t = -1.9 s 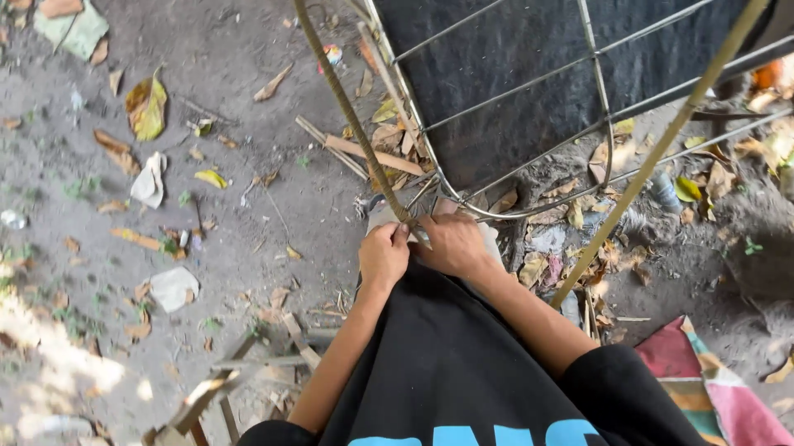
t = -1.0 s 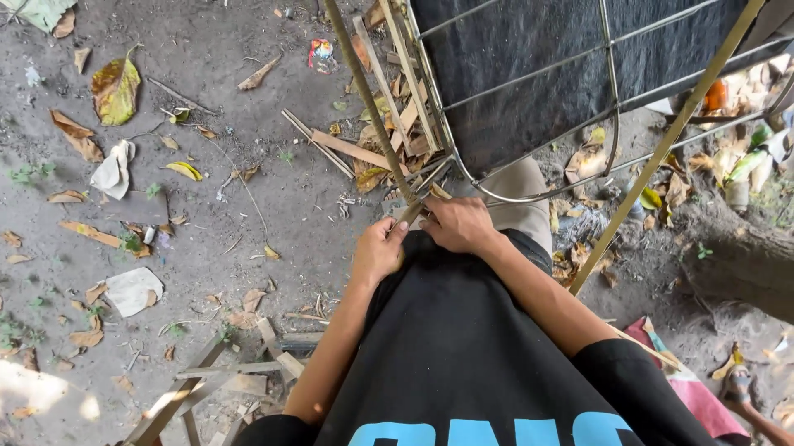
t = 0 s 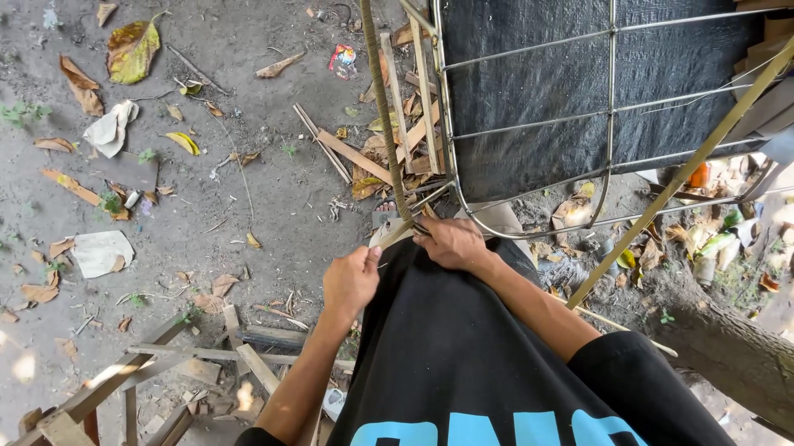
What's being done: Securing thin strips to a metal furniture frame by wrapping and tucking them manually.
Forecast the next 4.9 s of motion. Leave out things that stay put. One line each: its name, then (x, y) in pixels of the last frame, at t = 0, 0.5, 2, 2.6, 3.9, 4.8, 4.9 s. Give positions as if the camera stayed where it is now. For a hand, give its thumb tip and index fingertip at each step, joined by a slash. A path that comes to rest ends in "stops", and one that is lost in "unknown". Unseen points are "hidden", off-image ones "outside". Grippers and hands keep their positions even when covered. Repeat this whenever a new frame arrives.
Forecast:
tan wrapping strip: (396, 234) (420, 222) (405, 237) (424, 223) (421, 237) (430, 222) (436, 216)
left hand: (380, 252)/(372, 270) (417, 225)/(414, 226) (402, 249)/(409, 267) (429, 228)/(420, 237) (423, 246)/(432, 257) (439, 231)/(428, 231) (451, 229)/(445, 214)
right hand: (417, 239)/(421, 231) (428, 231)/(427, 209) (414, 236)/(413, 226) (425, 225)/(423, 212) (436, 255)/(432, 235) (428, 230)/(437, 243) (429, 227)/(441, 239)

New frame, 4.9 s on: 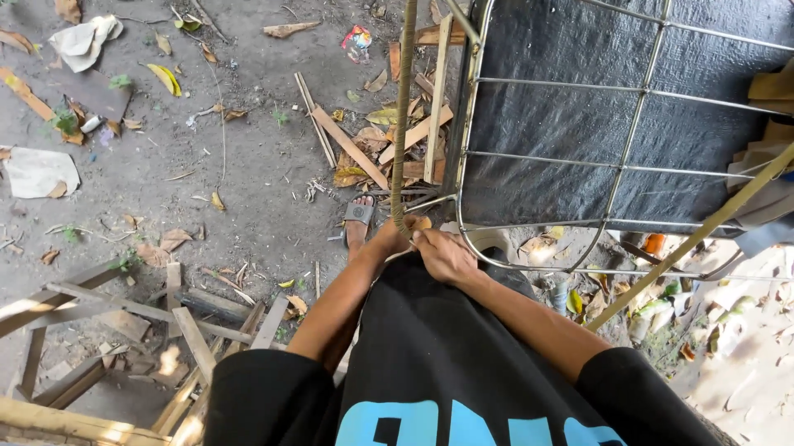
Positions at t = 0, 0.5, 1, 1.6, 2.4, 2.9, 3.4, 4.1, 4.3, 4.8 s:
tan wrapping strip: (419, 223) (421, 221) (421, 225) (408, 261) (405, 254) (407, 232) (400, 231) (407, 238) (408, 234) (422, 251)
left hand: (430, 239)/(426, 223) (391, 227)/(391, 201) (408, 230)/(405, 218) (406, 242)/(394, 283) (404, 275)/(395, 305) (403, 225)/(409, 243) (409, 215)/(415, 227) (409, 222)/(413, 229) (405, 217)/(409, 239) (421, 249)/(422, 262)
right hand: (412, 233)/(420, 248) (410, 233)/(422, 256) (413, 246)/(426, 255) (412, 246)/(404, 226) (409, 247)/(400, 228) (421, 246)/(411, 222) (413, 244)/(419, 235) (422, 238)/(425, 233) (432, 258)/(427, 247) (444, 275)/(428, 268)

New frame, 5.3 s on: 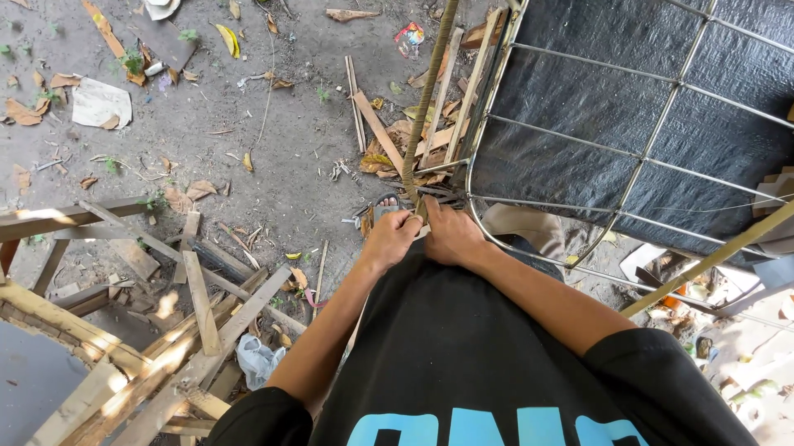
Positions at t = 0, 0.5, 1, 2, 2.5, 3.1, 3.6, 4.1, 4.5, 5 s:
tan wrapping strip: (421, 217) (416, 218) (419, 203) (416, 203) (429, 222) (427, 223) (421, 215) (426, 214) (428, 209) (435, 206)
left hand: (419, 219)/(416, 234) (410, 234)/(407, 245) (427, 208)/(427, 214) (408, 207)/(410, 218) (426, 206)/(425, 222) (426, 211)/(428, 231) (419, 231)/(422, 250) (429, 213)/(428, 219) (425, 212)/(413, 215) (422, 212)/(410, 218)
right hand: (434, 233)/(427, 203) (425, 218)/(427, 206) (428, 201)/(436, 195) (442, 210)/(442, 208) (466, 235)/(483, 221) (441, 211)/(436, 216) (439, 211)/(438, 213) (440, 213)/(439, 216) (440, 215)/(438, 218) (444, 216)/(445, 207)

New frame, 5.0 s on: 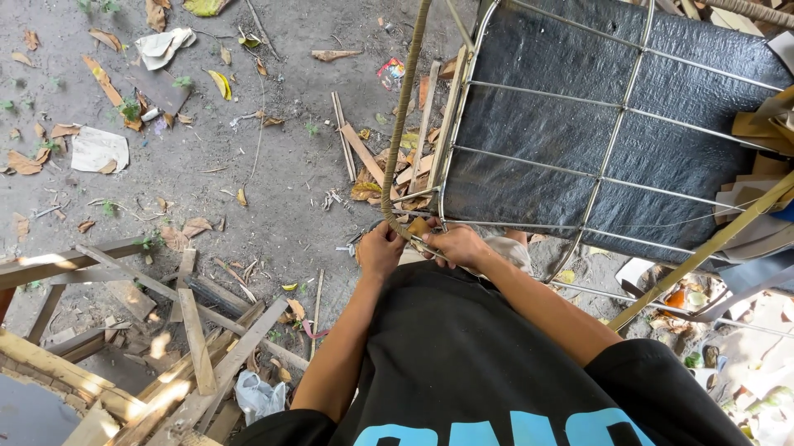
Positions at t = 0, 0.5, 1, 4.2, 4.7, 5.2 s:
tan wrapping strip: hidden hidden hidden outside outside (643, 204)
left hand: (407, 235)/(395, 241) (396, 235)/(396, 247) (413, 239)/(415, 255) outside outside (632, 202)/(653, 145)
right hand: (426, 237)/(428, 228) (426, 243)/(423, 235) (421, 248)/(416, 231) (388, 246)/(382, 256) unknown

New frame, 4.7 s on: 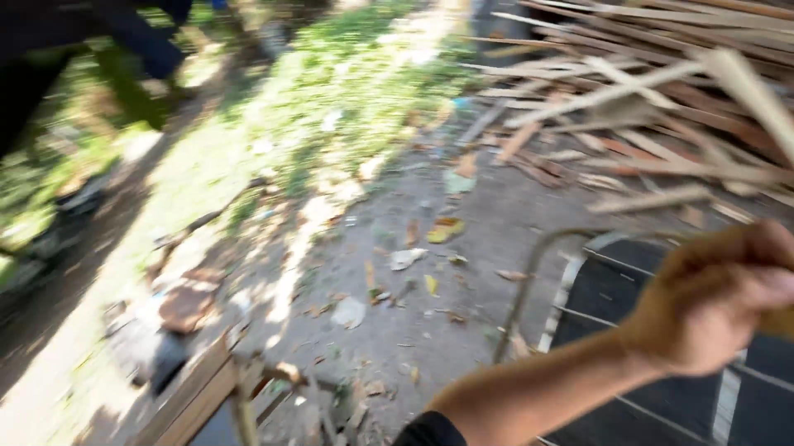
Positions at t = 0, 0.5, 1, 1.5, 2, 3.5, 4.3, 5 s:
tan wrapping strip: (777, 322) (558, 380) (380, 358) (482, 440) (494, 445) (491, 411) outside outside
left hand: (774, 293)/(786, 295) (545, 374)/(561, 332) (427, 393)/(427, 392) (486, 435)/(487, 441) (484, 434)/(488, 440) (476, 408)/(486, 420) (482, 429)/outside outside

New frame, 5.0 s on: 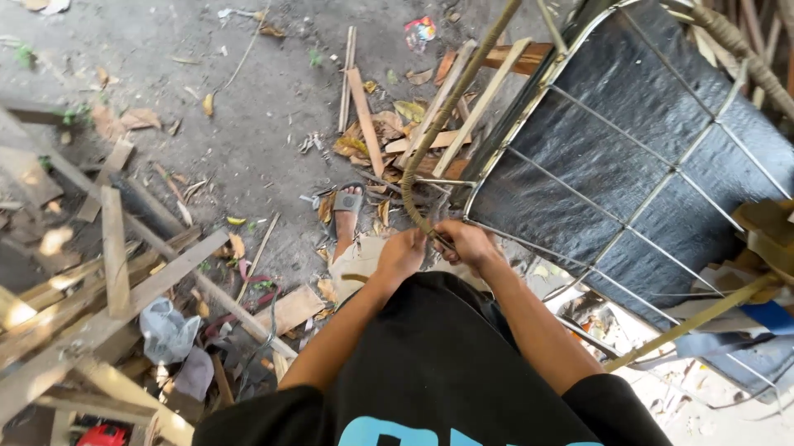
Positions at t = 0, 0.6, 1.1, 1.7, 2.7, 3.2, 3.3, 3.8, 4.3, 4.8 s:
tan wrapping strip: (416, 248) (431, 214) (429, 219) (409, 288) (436, 222) (429, 250) (430, 241) (439, 264) (449, 204) (445, 234)
left hand: (425, 231)/(425, 248) (410, 216)/(404, 213) (436, 226)/(437, 230) (402, 288)/(401, 325) (435, 239)/(430, 235) (445, 252)/(447, 269) (446, 255)/(458, 272) (419, 259)/(425, 267) (442, 196)/(446, 212) (433, 240)/(432, 224)
right hand: (437, 227)/(432, 237) (435, 241)/(431, 228) (445, 256)/(442, 236) (442, 240)/(440, 236) (447, 241)/(448, 229) (446, 244)/(450, 242) (444, 246)/(450, 242) (458, 227)/(464, 240) (449, 223)/(444, 224) (455, 238)/(455, 229)

